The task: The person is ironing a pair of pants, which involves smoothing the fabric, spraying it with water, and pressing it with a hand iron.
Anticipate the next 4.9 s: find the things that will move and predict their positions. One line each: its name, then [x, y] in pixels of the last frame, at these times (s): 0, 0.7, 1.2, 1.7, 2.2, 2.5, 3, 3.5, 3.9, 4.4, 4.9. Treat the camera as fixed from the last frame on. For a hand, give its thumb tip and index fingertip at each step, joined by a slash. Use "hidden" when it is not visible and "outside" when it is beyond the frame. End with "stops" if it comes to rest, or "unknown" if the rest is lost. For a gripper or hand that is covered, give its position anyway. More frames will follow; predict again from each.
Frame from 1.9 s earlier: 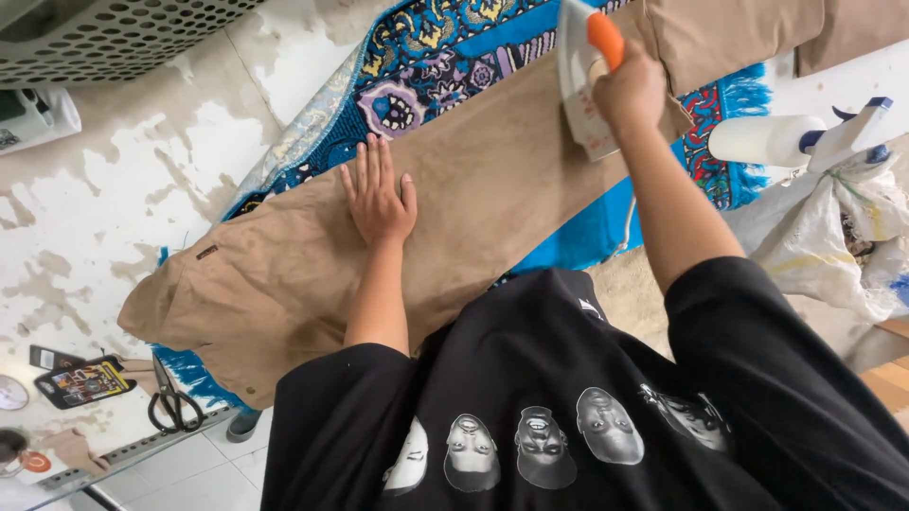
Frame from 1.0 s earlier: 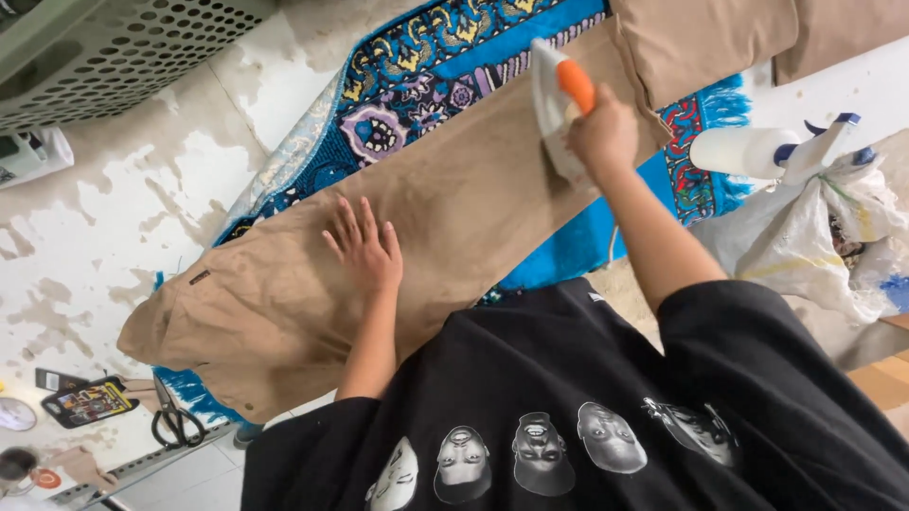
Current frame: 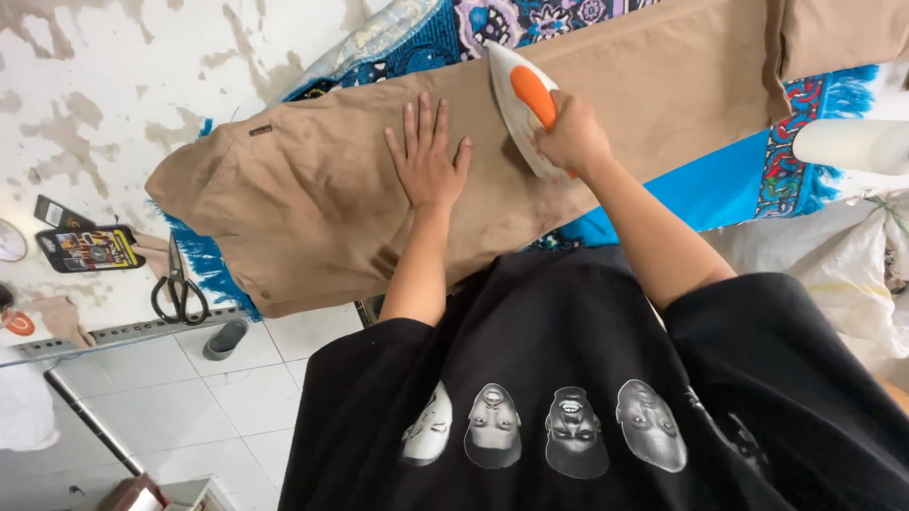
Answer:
white iron with orange handle: [525, 108] [531, 84] [565, 199] [524, 84] [565, 158] [517, 45] [580, 175] [536, 98] [591, 175] [593, 97] [610, 99]
left hand: [467, 139]/[444, 100] [459, 154]/[437, 113] [476, 164]/[467, 126] [474, 178]/[462, 140] stops
right hand: [545, 136]/[545, 124] [545, 77]/[551, 52] [574, 216]/[584, 195] [529, 89]/[531, 64] [575, 181]/[582, 157] [536, 49]/[534, 46] [591, 199]/[601, 175] [545, 123]/[551, 97] [601, 197]/[613, 174] [607, 110]/[607, 92] [627, 118]/[625, 97]

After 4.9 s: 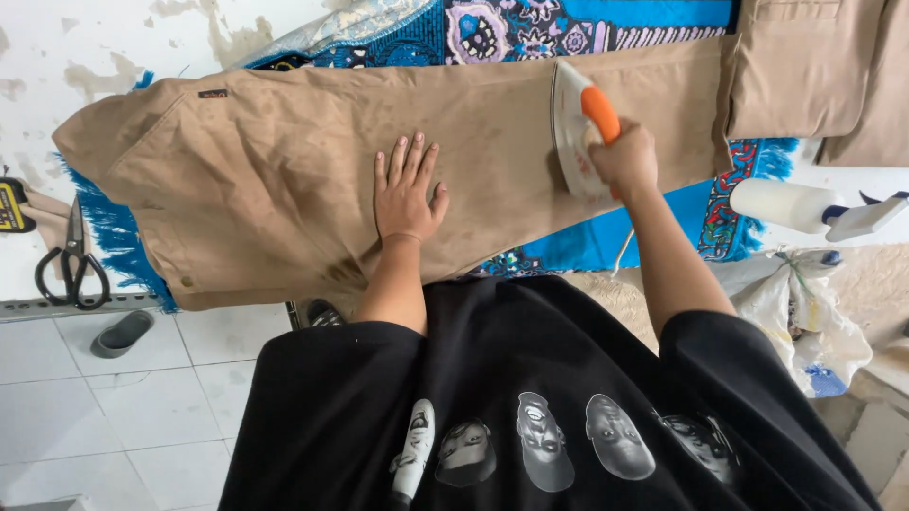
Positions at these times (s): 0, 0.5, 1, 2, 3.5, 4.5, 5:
white iron with orange handle: [587, 128] [611, 158] [629, 100] [531, 105] [526, 186] [516, 165] [523, 183]
right hand: [601, 148]/[600, 129] [626, 175]/[626, 156] [643, 112]/[646, 100] [544, 100]/[550, 90] [537, 211]/[548, 190] [527, 190]/[538, 168] [536, 176]/[546, 201]

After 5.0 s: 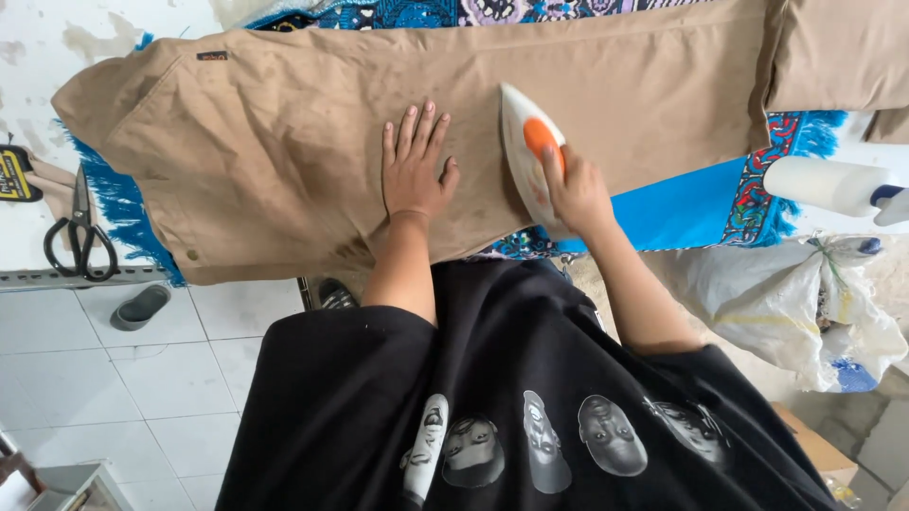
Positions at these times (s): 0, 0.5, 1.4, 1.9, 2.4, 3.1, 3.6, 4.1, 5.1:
white iron with orange handle: [534, 156] [544, 83] [603, 96] [629, 181] [640, 96] [650, 202] [663, 69] [683, 180] [709, 175]
right hand: [548, 148]/[558, 176] [558, 61]/[568, 90] [621, 69]/[619, 99] [650, 164]/[652, 193] [667, 62]/[658, 101] [673, 186]/[669, 221] [698, 8]/[697, 38] [710, 161]/[700, 179] [740, 156]/[724, 179]

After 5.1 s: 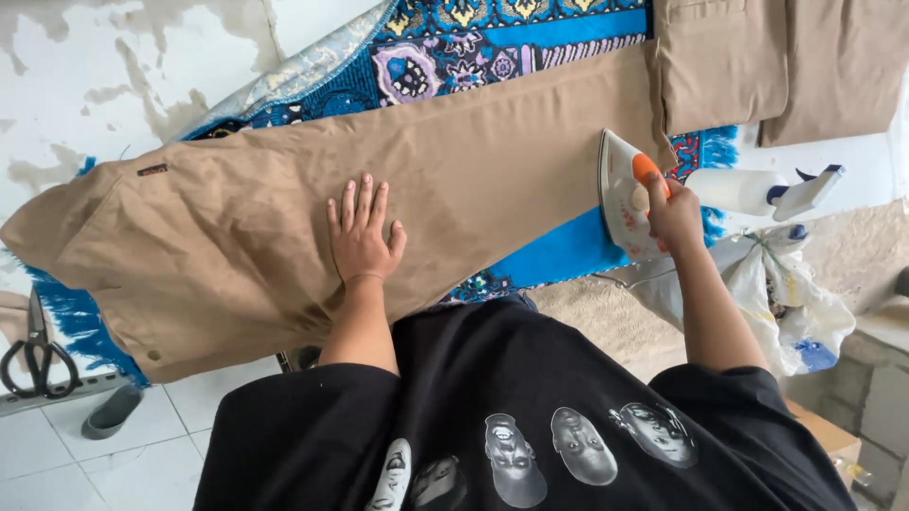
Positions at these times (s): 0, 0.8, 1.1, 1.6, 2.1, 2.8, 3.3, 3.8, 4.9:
white iron with orange handle: [632, 194] [632, 189] [637, 180] [637, 129] [636, 115] [600, 150] [583, 133] [578, 156] [639, 120]
right hand: [652, 174]/[647, 195] [661, 166]/[651, 199] [668, 152]/[655, 183] [667, 90]/[656, 129] [666, 71]/[650, 101] [615, 119]/[612, 145] [602, 96]/[603, 140] [596, 130]/[598, 162] [674, 82]/[653, 112]

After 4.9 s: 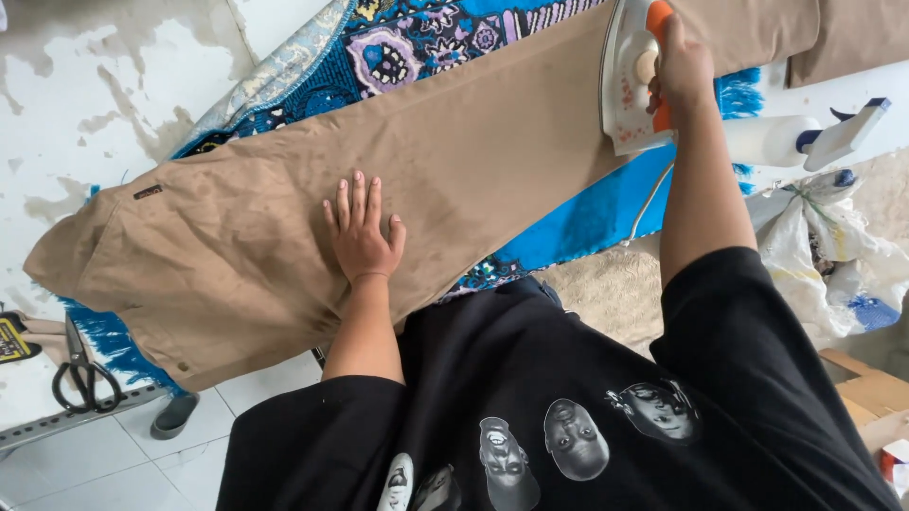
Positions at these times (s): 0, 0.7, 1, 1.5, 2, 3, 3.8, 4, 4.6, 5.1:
white iron with orange handle: [638, 74] [581, 84] [605, 75] [553, 86] [528, 122] [561, 186] [555, 204] [635, 142] [501, 224] [626, 94]
right hand: [673, 24]/[653, 63] [598, 39]/[596, 65] [624, 20]/[613, 60] [566, 56]/[574, 85] [530, 103]/[538, 128] [566, 181]/[580, 201] [556, 201]/[568, 218] [655, 102]/[641, 142] [505, 228]/[527, 235] [644, 37]/[635, 98]

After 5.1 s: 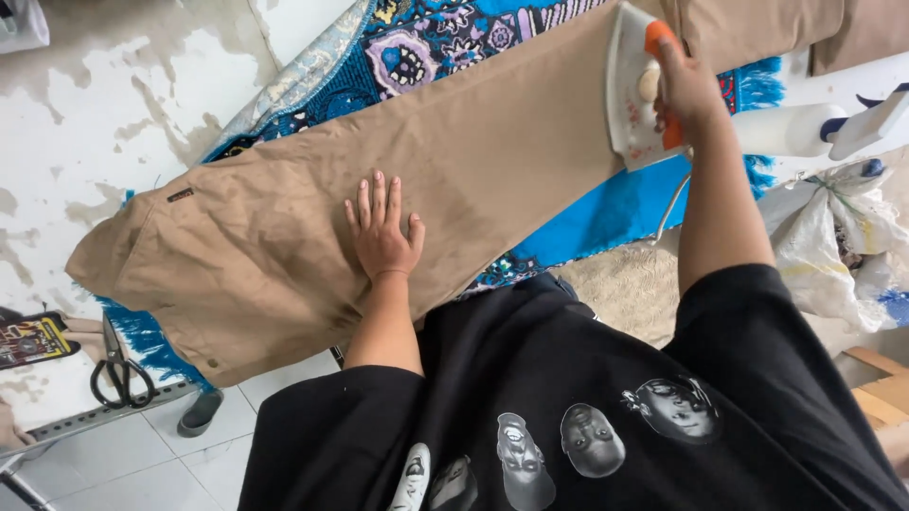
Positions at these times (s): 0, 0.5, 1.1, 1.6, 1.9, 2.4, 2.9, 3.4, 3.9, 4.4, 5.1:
white iron with orange handle: [643, 88] [534, 155] [471, 104] [529, 107] [560, 109] [347, 204] [484, 211] [407, 261] [437, 247] [429, 249] [406, 261]
tan pants: [384, 210] [384, 210] [384, 210] [384, 210] [384, 210] [384, 210] [354, 235] [372, 230] [350, 244] [318, 263] [360, 239]
left hand: [413, 218]/[395, 178] [414, 218]/[396, 178] [415, 217]/[400, 181] [419, 210]/[401, 171] [420, 220]/[401, 181] [305, 254]/[266, 225] [204, 353]/[201, 365] [210, 370]/[200, 375] [74, 269]/[118, 287] [141, 366]/[141, 393] [164, 234]/[161, 226]
right hand: [662, 30]/[653, 92] [534, 147]/[559, 173] [467, 75]/[496, 108] unknown

